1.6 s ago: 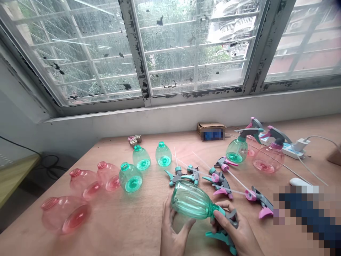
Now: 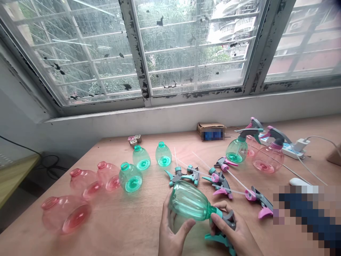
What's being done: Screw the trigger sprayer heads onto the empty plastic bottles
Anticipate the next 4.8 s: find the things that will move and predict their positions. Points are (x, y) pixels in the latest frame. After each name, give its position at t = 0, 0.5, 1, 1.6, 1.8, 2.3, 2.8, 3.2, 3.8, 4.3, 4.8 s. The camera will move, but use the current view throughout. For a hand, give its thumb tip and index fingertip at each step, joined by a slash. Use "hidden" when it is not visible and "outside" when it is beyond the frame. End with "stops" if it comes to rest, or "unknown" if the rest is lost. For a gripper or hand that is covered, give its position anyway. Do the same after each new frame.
right hand: (213, 212)/(213, 215) (209, 218)/(209, 219) (209, 217)/(210, 218) (212, 212)/(212, 211) (212, 213)/(211, 212) (212, 216)/(212, 217) (212, 215)/(211, 215) (214, 211)/(213, 211) (212, 213)/(212, 215) (213, 212)/(213, 213) (209, 217)/(208, 214)

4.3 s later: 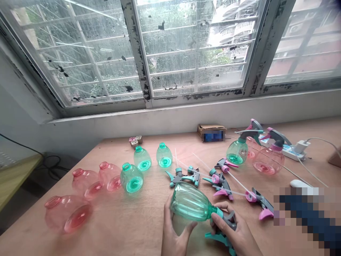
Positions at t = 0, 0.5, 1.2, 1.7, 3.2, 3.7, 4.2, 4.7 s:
left hand: (194, 218)/(175, 195) (189, 212)/(173, 198) (191, 216)/(172, 195) (195, 219)/(173, 194) (189, 217)/(172, 195) (191, 219)/(173, 196) (190, 217)/(171, 195) (186, 212)/(173, 197)

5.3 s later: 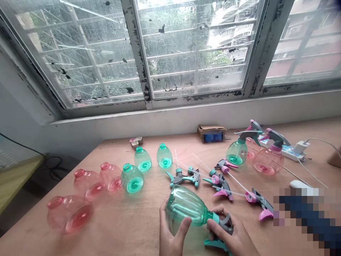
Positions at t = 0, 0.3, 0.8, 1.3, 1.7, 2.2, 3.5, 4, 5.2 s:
green translucent plastic bottle: (187, 207) (191, 203) (188, 206) (187, 207) (190, 205) stops
grey and teal trigger sprayer head: (223, 232) (227, 228) (225, 231) (223, 232) (226, 229) stops
left hand: (185, 213)/(171, 197) (191, 216)/(175, 196) (189, 214)/(172, 196) (187, 215)/(171, 196) (189, 213)/(174, 196) (189, 213)/(176, 196) (192, 220)/(174, 196) (193, 219)/(175, 196) (190, 215)/(174, 196)
right hand: (209, 218)/(210, 221) (214, 212)/(213, 215) (210, 216)/(210, 219) (209, 218)/(209, 221) (213, 214)/(211, 215) (213, 214)/(211, 215) (213, 213)/(211, 214) (217, 210)/(214, 211) (213, 213)/(212, 214)

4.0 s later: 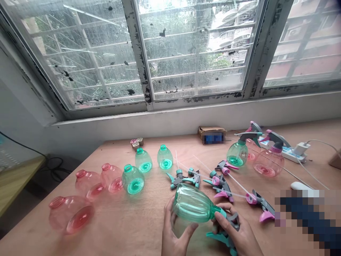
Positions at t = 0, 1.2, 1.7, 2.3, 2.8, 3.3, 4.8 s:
left hand: (194, 220)/(176, 197) (190, 216)/(174, 197) (193, 218)/(175, 196) (196, 222)/(176, 197) (191, 216)/(176, 197) (190, 216)/(176, 197) (188, 213)/(177, 197)

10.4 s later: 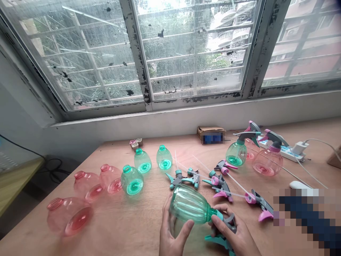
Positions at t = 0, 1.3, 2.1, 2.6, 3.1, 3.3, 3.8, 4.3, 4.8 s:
green translucent plastic bottle: (190, 204) (190, 206) (189, 208) (193, 203) (193, 206) (191, 208) (195, 206) (194, 210) (190, 212)
grey and teal trigger sprayer head: (226, 229) (226, 230) (225, 233) (227, 231) (227, 234) (227, 235) (228, 236) (228, 238) (225, 236)
left hand: (188, 217)/(173, 196) (193, 221)/(173, 199) (186, 221)/(171, 198) (186, 216)/(174, 196) (195, 226)/(173, 198) (195, 223)/(172, 199) (198, 224)/(174, 198) (198, 231)/(182, 202) (181, 230)/(166, 198)
right hand: (213, 214)/(211, 215) (213, 215)/(211, 218) (211, 218)/(210, 222) (215, 214)/(212, 220) (215, 217)/(213, 224) (213, 218)/(213, 223) (220, 211)/(217, 229) (218, 212)/(216, 226) (216, 214)/(211, 224)

